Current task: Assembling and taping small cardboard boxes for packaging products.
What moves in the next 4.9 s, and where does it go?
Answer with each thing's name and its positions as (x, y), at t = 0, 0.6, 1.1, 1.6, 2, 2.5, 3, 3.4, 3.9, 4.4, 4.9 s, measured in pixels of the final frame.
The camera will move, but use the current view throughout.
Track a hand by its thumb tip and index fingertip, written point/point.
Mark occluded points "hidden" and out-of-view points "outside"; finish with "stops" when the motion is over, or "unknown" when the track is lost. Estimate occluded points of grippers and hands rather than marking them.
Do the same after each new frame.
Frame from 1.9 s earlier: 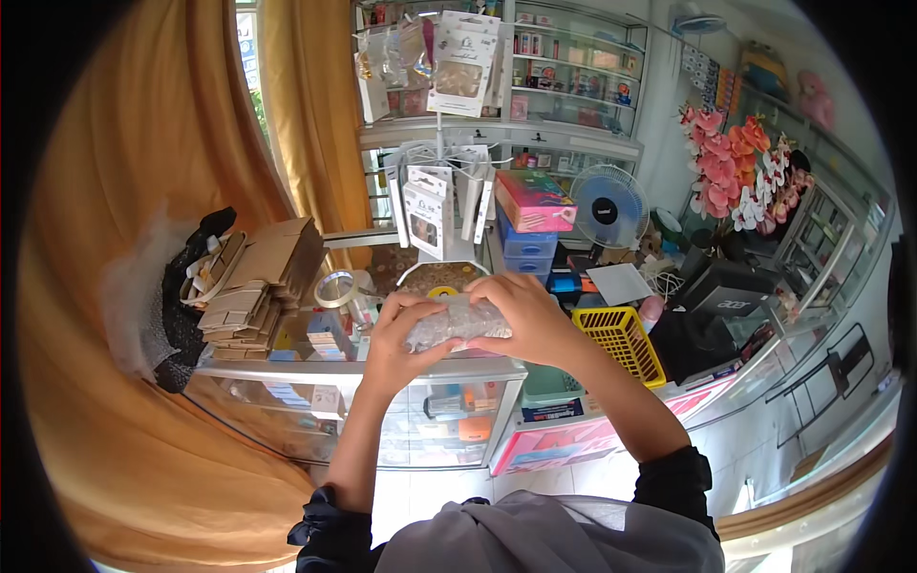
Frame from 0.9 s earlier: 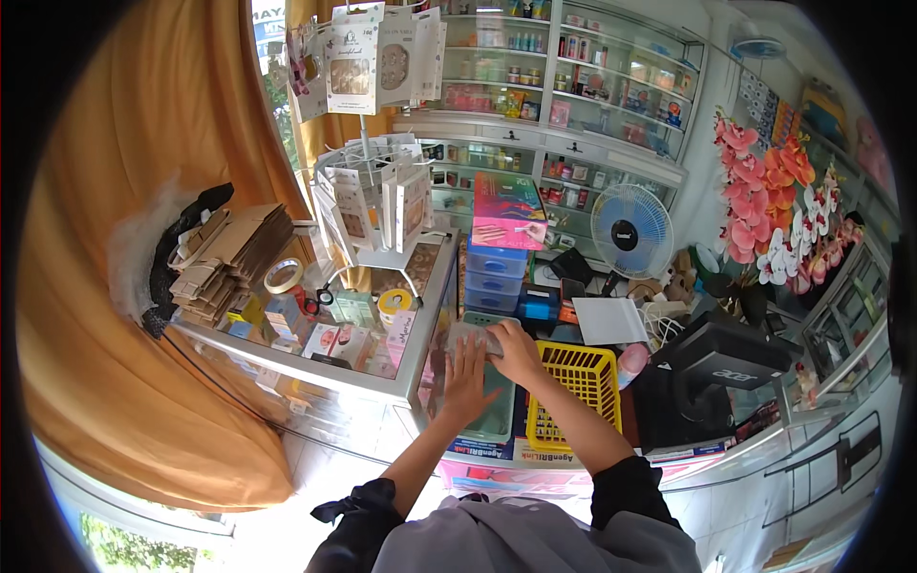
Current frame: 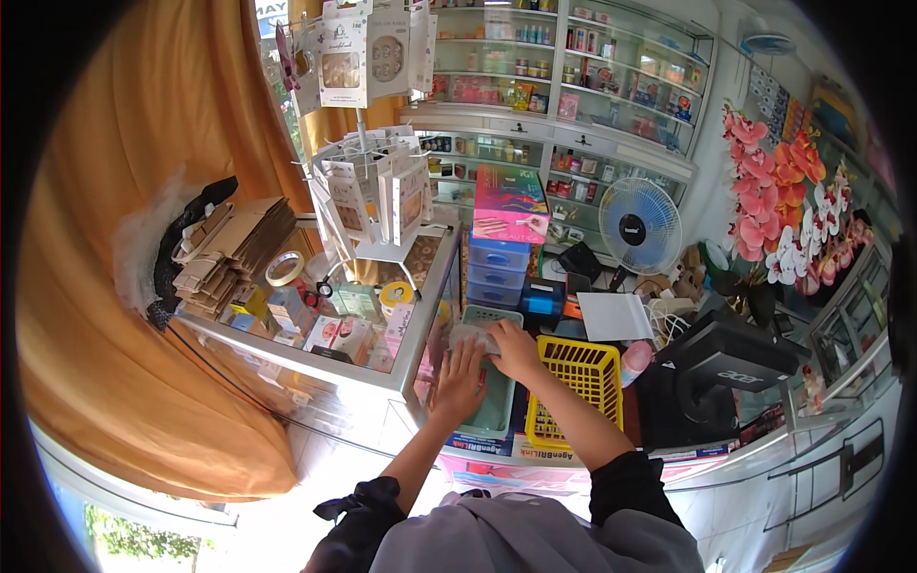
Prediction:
left hand: (484, 386)/(481, 345) (484, 383)/(480, 351) (481, 384)/(479, 357) (481, 385)/(478, 360) (481, 386)/(477, 359) (481, 386)/(478, 358) (484, 383)/(480, 357) (492, 340)/(487, 308) (306, 316)/(310, 309) (185, 289)/(184, 280) (177, 282)/(182, 273)
right hand: (492, 357)/(490, 332) (492, 364)/(489, 340) (489, 367)/(487, 346) (491, 362)/(484, 346) (487, 360)/(482, 348) (488, 366)/(483, 352) (490, 365)/(485, 351) (491, 314)/(482, 301) (321, 319)/(315, 303) (227, 284)/(224, 277) (226, 272)/(217, 265)

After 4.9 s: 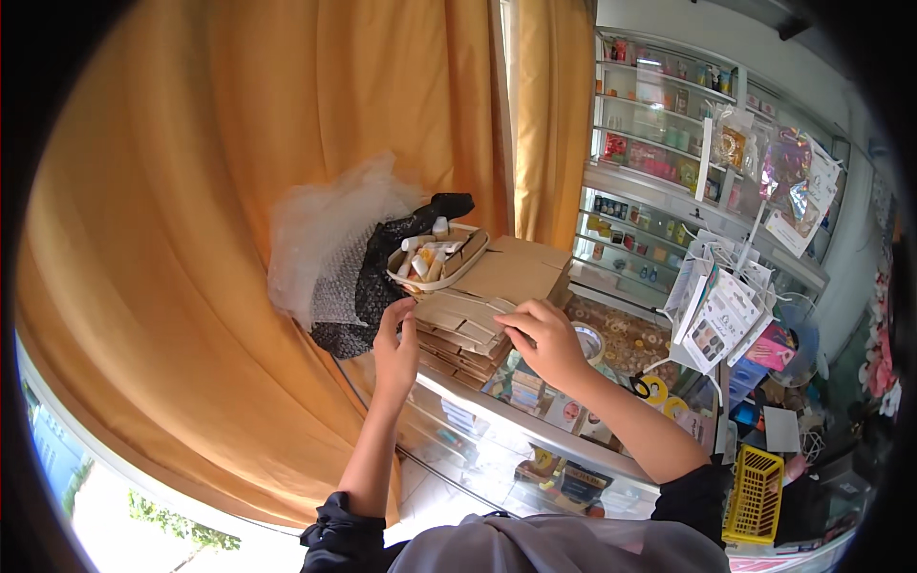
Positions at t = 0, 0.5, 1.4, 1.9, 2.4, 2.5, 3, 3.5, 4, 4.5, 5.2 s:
small brown cardboard box: (461, 315) (498, 326) (588, 351) (574, 361) (576, 371) (576, 371) (580, 369) (578, 366) (576, 368) stops
left hand: (408, 314)/(411, 302) (477, 320)/(478, 302) (596, 393)/(572, 310) (576, 382)/(547, 331) (574, 382)/(544, 352) (574, 383)/(545, 354) (572, 387)/(548, 360) (570, 388)/(554, 362) (573, 385)/(558, 361) (568, 380)/(560, 360) (557, 366)/(540, 331)
right hand: (513, 332)/(503, 320) (519, 338)/(513, 313) (607, 336)/(602, 325) (617, 337)/(617, 341) (599, 374)/(601, 360) (602, 371)/(603, 362) (610, 360)/(597, 356) (606, 380)/(593, 343) (607, 374)/(593, 345) (606, 372)/(595, 344) (594, 378)/(605, 334)

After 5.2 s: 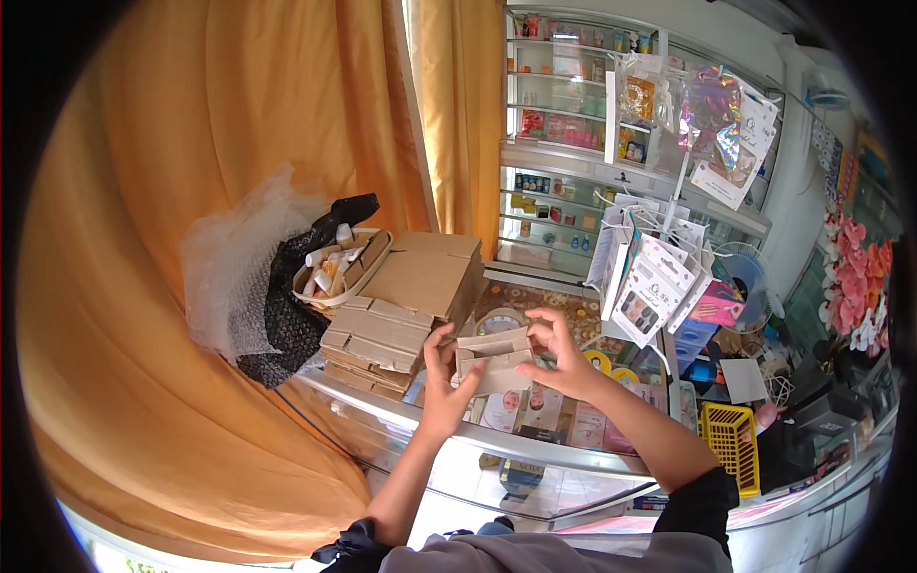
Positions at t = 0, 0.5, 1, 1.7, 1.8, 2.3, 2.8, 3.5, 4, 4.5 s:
small brown cardboard box: (494, 362) (496, 368) (497, 367) (497, 369) (497, 368) (495, 378) (494, 378) (495, 379) stops
roll of clear tape: (502, 321) (502, 321) (502, 321) (518, 302) (512, 307) (501, 324) (497, 324) (501, 331) stops
left hand: (478, 362)/(455, 328) (484, 366)/(482, 355) stops
right hand: (521, 368)/(525, 321) (522, 373)/(519, 350) (538, 347)/(526, 333) (542, 329)/(540, 313) (536, 334)/(534, 318) (524, 361)/(524, 348) (516, 357)/(522, 331) (510, 374)/(527, 346) (510, 379)/(510, 331) (518, 347)/(528, 298)

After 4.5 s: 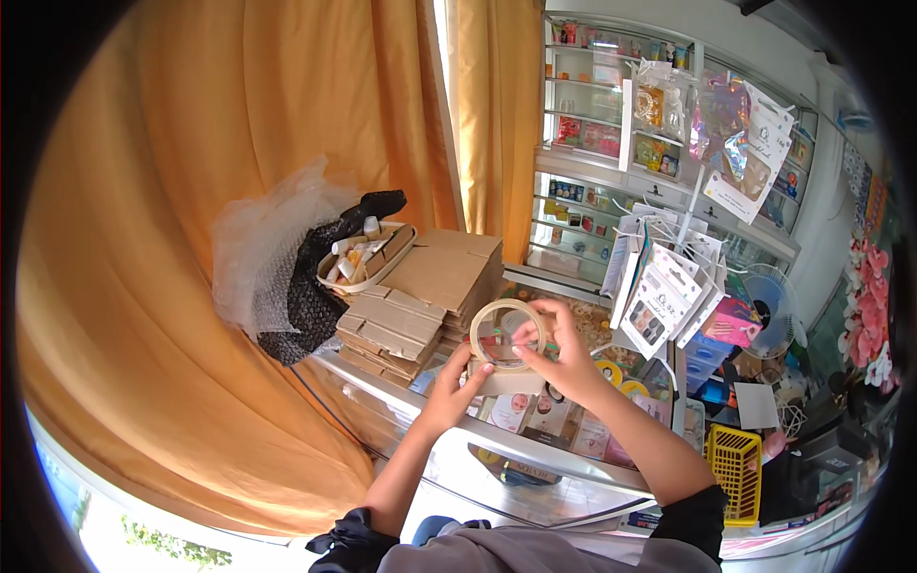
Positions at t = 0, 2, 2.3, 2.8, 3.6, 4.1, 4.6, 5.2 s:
roll of clear tape: (509, 334) (540, 317) (533, 317) (536, 311) (530, 315) stops
right hand: (523, 348)/(537, 301) (545, 336)/(539, 322) (536, 342)/(531, 323) (535, 338)/(536, 325) (531, 346)/(529, 324) (540, 343)/(534, 321) (535, 344)/(531, 324) (529, 344)/(529, 328)

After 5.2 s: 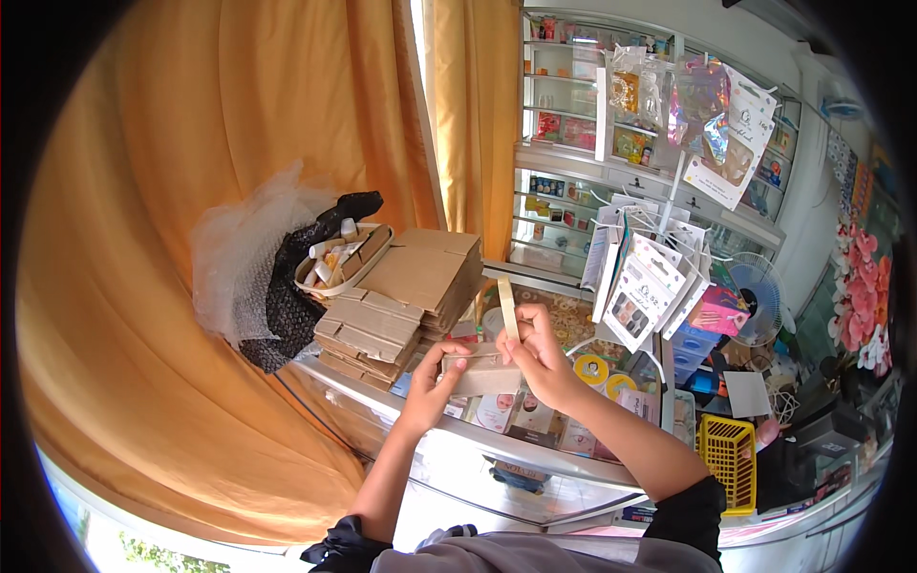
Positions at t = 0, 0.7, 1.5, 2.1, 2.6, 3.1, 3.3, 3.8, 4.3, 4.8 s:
roll of clear tape: (509, 312) (498, 318) (507, 316) (503, 319) (496, 324) stops
right hand: (509, 340)/(509, 324) (503, 346)/(503, 332) (506, 348)/(502, 343) (506, 351)/(489, 349) (503, 347)/(490, 353) (504, 348)/(499, 359) (501, 350)/(494, 361) (505, 351)/(497, 363) (503, 354)/(491, 355) (501, 352)/(486, 357)

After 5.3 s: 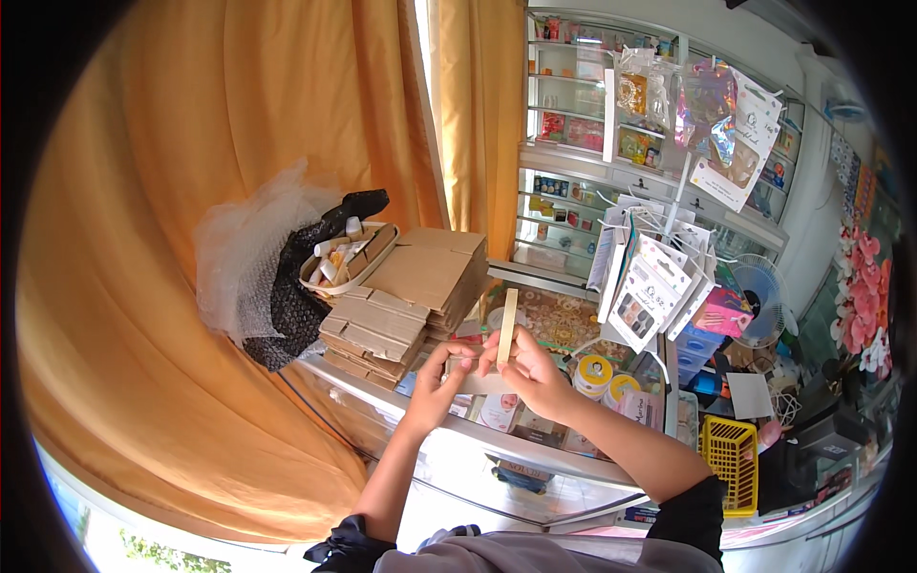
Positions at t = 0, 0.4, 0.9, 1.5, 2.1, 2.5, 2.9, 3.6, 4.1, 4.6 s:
roll of clear tape: (507, 325) (501, 326) (484, 327) (477, 338) (486, 330) (480, 335) (479, 337) (476, 340) stops
right hand: (499, 364)/(487, 344) (500, 357)/(487, 350) (494, 342)/(482, 351) (481, 365)/(475, 367) (483, 360)/(476, 361) (486, 363)/(478, 371) (489, 361)/(465, 353) (486, 366)/(466, 359) (492, 364)/(476, 365) (491, 361)/(480, 370)

